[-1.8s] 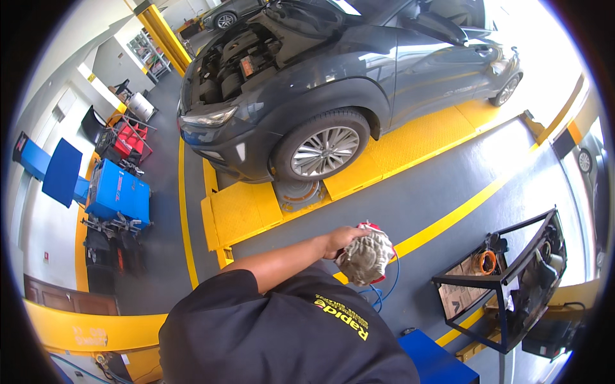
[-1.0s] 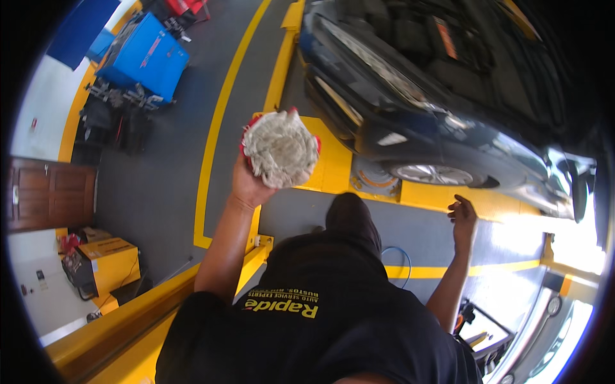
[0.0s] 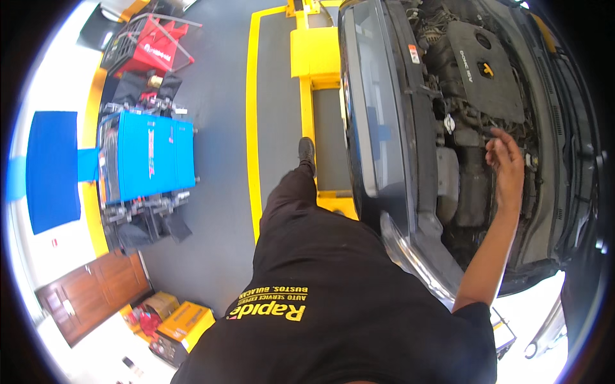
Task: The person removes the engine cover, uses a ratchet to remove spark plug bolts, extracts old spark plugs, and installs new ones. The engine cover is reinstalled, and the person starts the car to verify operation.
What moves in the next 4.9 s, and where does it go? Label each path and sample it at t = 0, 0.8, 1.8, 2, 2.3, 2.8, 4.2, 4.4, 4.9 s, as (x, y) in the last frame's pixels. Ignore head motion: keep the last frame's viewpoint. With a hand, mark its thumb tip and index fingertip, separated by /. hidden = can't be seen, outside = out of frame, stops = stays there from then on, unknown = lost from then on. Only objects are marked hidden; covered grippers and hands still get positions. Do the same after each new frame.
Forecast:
dirty white rag with red trim: (279, 79) outside outside outside outside outside (263, 194) (297, 234) (388, 324)
long silver socket wrench: hidden hidden hidden hidden (534, 60) (530, 18) (175, 136) (201, 202) (300, 352)
left hand: (256, 285)/(258, 284) outside outside outside outside outside (268, 204)/(265, 191) (302, 245)/(296, 230) (403, 330)/(394, 327)
right hand: (494, 138)/(489, 129) (506, 49)/(505, 57) (535, 59)/(544, 80) (532, 63)/(542, 84) (539, 60)/(544, 77) unknown

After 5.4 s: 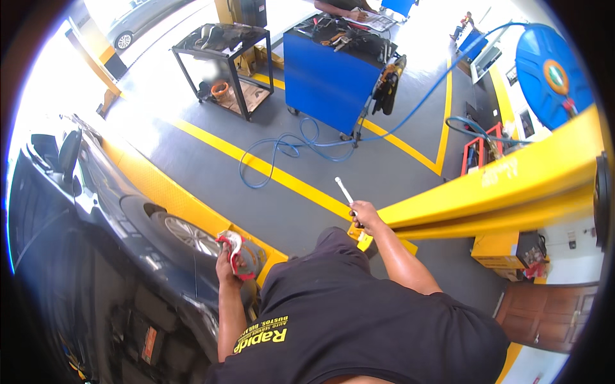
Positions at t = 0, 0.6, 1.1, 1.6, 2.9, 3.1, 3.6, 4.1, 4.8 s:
dirty white rag with red trim: (237, 254) (236, 205) (190, 125) hidden (98, 113) (100, 111) (97, 121) (99, 149) (75, 191)
long silver socket wrench: (348, 199) (325, 42) hidden hidden hidden hidden hidden hidden hidden
dark gray driver's car door: (91, 178) (91, 178) (91, 178) (91, 178) (86, 169) (90, 164) (121, 135) (131, 135) (122, 142)
left hand: (224, 243)/(234, 245) (216, 199)/(227, 193) (177, 126)/(189, 122) (143, 99)/(153, 91) (73, 147)/(74, 155) (80, 135)/(82, 141) (121, 75)/(121, 77) (133, 65)/(136, 66) (121, 108)/(125, 107)
right hand: (351, 202)/(351, 209) (320, 48)/(319, 44) (301, 35)/(304, 34) (143, 97)/(146, 98) (92, 118)/(96, 119) (94, 117)/(98, 117) (92, 127)/(96, 125) (95, 154)/(99, 151) (76, 187)/(80, 189)

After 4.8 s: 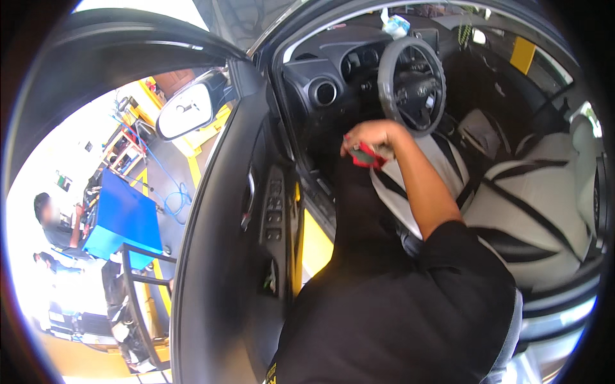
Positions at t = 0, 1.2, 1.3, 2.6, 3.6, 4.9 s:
dirty white rag with red trim: (370, 156) (326, 207) (325, 207) (321, 211) (323, 211) (307, 209)
dark gray driver's car door: (245, 240) (273, 161) stops
left hand: (238, 338)/(235, 336) (330, 202)/(320, 200) (329, 201)/(318, 199) (323, 205)/(314, 203) (324, 205)/(316, 204) (308, 202)/(301, 203)
right hand: (348, 147)/(345, 154) (409, 142)/(407, 146) (409, 136)/(408, 140) (400, 115)/(399, 115) (433, 107)/(436, 99) (298, 143)/(293, 148)

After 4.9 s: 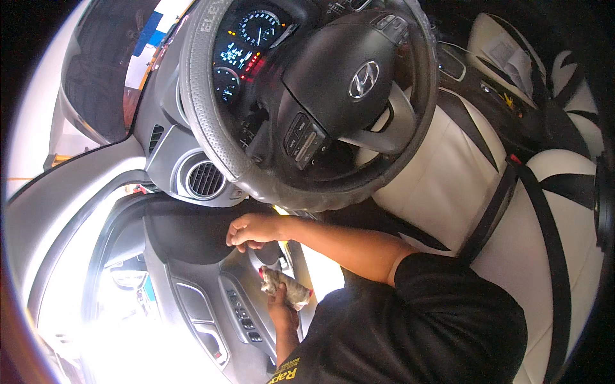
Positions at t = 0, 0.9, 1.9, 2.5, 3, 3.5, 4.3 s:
dirty white rag with red trim: (285, 287) (298, 283) hidden hidden (326, 293) (324, 292) (278, 272)
left hand: (281, 285)/(280, 277) (294, 285)/(288, 273) (332, 299)/(328, 293) (334, 298)/(329, 291) (335, 298)/(329, 291) (330, 290)/(321, 284) (271, 272)/(271, 258)
right hand: (232, 244)/(232, 246) (261, 255)/(261, 249) (278, 269)/(274, 263) (278, 270)/(274, 265) (277, 272)/(274, 266) (277, 273)/(273, 266) (266, 273)/(255, 254)

